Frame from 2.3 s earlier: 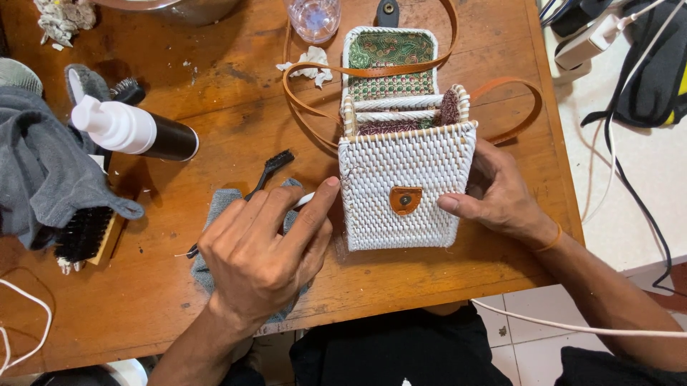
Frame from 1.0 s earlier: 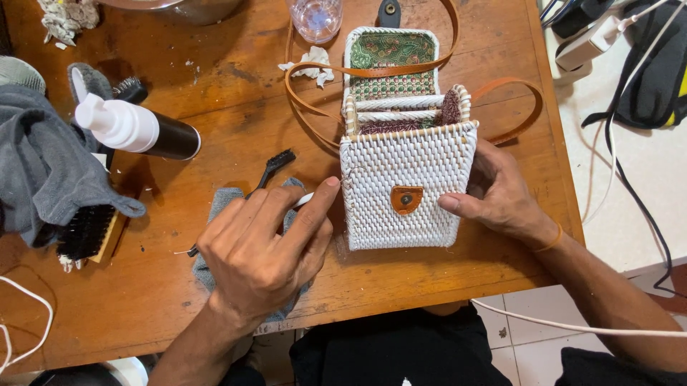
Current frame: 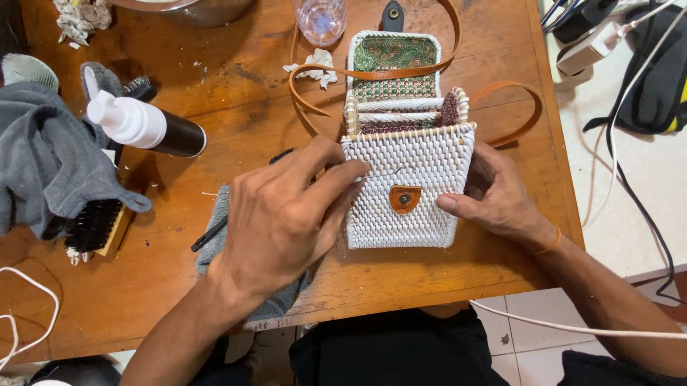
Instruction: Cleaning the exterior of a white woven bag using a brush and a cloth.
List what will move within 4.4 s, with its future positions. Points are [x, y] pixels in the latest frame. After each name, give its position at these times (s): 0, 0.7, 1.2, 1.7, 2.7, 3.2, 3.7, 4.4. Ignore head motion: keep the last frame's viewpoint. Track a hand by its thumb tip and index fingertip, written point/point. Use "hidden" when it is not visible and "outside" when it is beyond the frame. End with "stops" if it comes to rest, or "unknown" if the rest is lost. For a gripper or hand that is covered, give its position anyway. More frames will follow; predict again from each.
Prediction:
white woven bag with leather strap: [406, 172] [410, 179] [408, 225] [323, 243] [320, 251] [292, 262] [273, 275] [256, 278]
white-handled metal pick: [303, 184] [310, 185] [232, 294] [160, 305] [203, 365] [186, 379] [179, 379] [154, 382]
left hand: [364, 178]/[360, 167] [356, 170]/[352, 183] [270, 262]/[257, 273] [190, 279]/[185, 257] [232, 327]/[242, 315] [212, 337]/[217, 337] [208, 339]/[202, 342] [180, 344]/[169, 349]
right hand: [439, 200]/[431, 150] [439, 211]/[434, 154] [437, 256]/[443, 223] [357, 276]/[351, 222] [362, 284]/[347, 222] [330, 295]/[312, 230] [308, 311]/[286, 239] [296, 317]/[263, 229]

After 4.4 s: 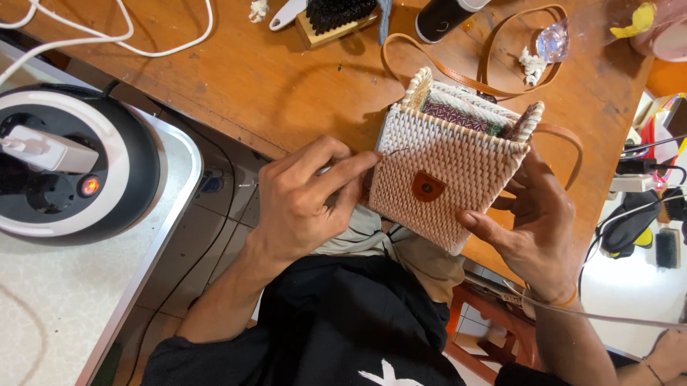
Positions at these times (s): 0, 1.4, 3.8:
white woven bag with leather strap: [449, 166] [573, 220] [536, 185]
white-handled metal pick: [322, 169] [344, 105] hidden
left hand: [354, 160]/[374, 157] [360, 120]/[379, 103] unknown
right hand: [461, 218]/[498, 137] [554, 264]/[654, 215] [551, 227]/[571, 190]

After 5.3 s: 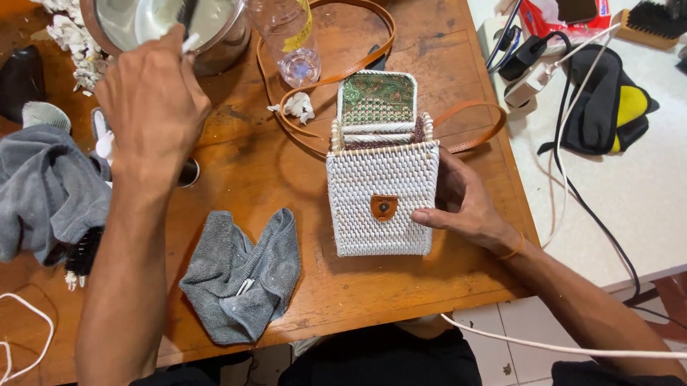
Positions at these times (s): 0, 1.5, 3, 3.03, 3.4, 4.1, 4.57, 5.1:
white-handled metal pick: [185, 48] [330, 148] [357, 182] [353, 178] [335, 162] [321, 155] [322, 155] [324, 142]
thin black brush: [186, 19] [340, 136] [362, 168] [356, 163] [334, 149] [325, 144] [326, 142] [328, 129]
left hand: [188, 67]/[184, 50] [408, 159]/[375, 148] [415, 189]/[391, 181] [411, 180]/[386, 175] [402, 168]/[374, 159] [400, 171]/[368, 164] [397, 156]/[364, 149] [402, 147]/[363, 148]
right hand: [413, 215]/[407, 146] [408, 240]/[418, 136] [404, 242]/[417, 140] [404, 242]/[418, 141] [406, 236]/[415, 138] [406, 237]/[420, 140] [407, 246]/[421, 146] [407, 242]/[418, 138]

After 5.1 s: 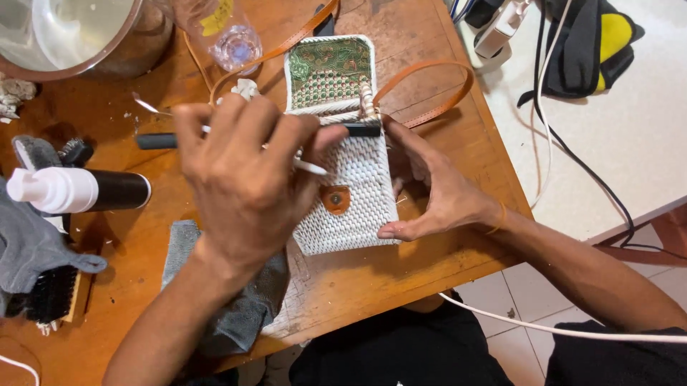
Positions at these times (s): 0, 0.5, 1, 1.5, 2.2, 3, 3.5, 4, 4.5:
white-handled metal pick: [261, 149] [263, 165] [259, 163] [265, 142] [292, 169] [265, 169] [269, 167] [293, 172] [305, 176]
thin black brush: [260, 135] [263, 150] [255, 147] [262, 127] [286, 150] [259, 153] [262, 152] [286, 154] [299, 161]
left hand: [353, 142]/[311, 147] [355, 170]/[315, 170] [354, 168]/[312, 165] [358, 145]/[315, 142] [378, 163]/[334, 162] [361, 179]/[323, 177] [359, 175]/[319, 177] [372, 173]/[331, 170] [378, 165]/[335, 164]

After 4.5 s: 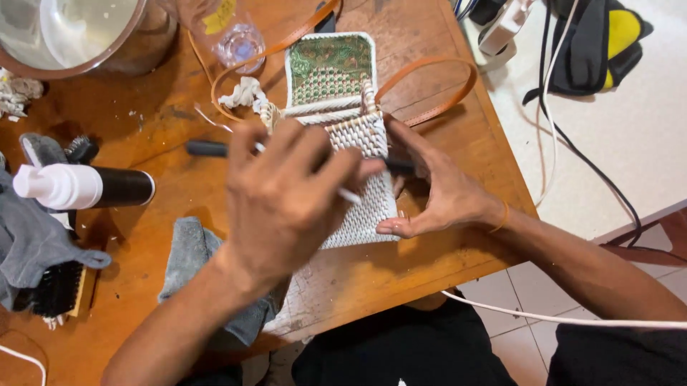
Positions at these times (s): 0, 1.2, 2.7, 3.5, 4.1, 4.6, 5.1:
white-handled metal pick: [306, 173] [287, 185] [265, 158] [258, 147] [277, 174] [277, 150] [283, 179]
thin black brush: [301, 158] [275, 168] [261, 143] [257, 132] [273, 158] [269, 138] [274, 164]
left hand: [379, 162]/[336, 161] [358, 163]/[324, 156] [361, 158]/[327, 160] [353, 150]/[324, 144] [359, 162]/[325, 154] [366, 152]/[332, 146] [368, 177]/[339, 173]

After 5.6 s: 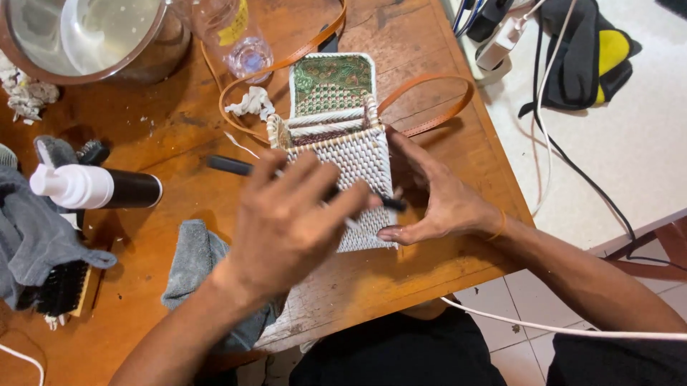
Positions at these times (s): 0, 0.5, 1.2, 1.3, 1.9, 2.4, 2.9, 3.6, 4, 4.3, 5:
white woven bag with leather strap: [337, 175] [335, 172] [341, 183] [331, 174] [335, 179] [338, 180] [352, 180] [344, 179] [348, 176] [348, 179] [349, 181]
white-handled metal pick: [316, 198] [330, 202] [291, 183] [333, 218] [317, 214] [197, 190] [188, 191] [245, 264] [286, 191] [295, 209] [312, 229]
thin black brush: [307, 183] [325, 190] [284, 168] [326, 205] [310, 196] [208, 169] [187, 194] [202, 178] stops
small grey cloth: [218, 284] [218, 284] [218, 284] [218, 284] [218, 284] [218, 284] [218, 284] [194, 287] [219, 254] [246, 235] [244, 233]
left hand: [377, 196]/[349, 191] [386, 187]/[358, 185] [361, 170]/[331, 165] [387, 204]/[359, 202] [380, 199]/[349, 196] [218, 163]/[220, 150] [192, 170]/[197, 159] [257, 263]/[251, 251] [295, 172]/[289, 170] [310, 182]/[308, 185] [307, 202]/[311, 198]
right hand: [385, 241]/[385, 130] [382, 238]/[376, 129] [383, 241]/[382, 130] [383, 242]/[384, 132] [380, 239]/[374, 132] [383, 235]/[379, 128] [390, 231]/[371, 137] [384, 232]/[376, 127] [379, 233]/[368, 136] [379, 231]/[369, 132] [384, 232]/[374, 139]

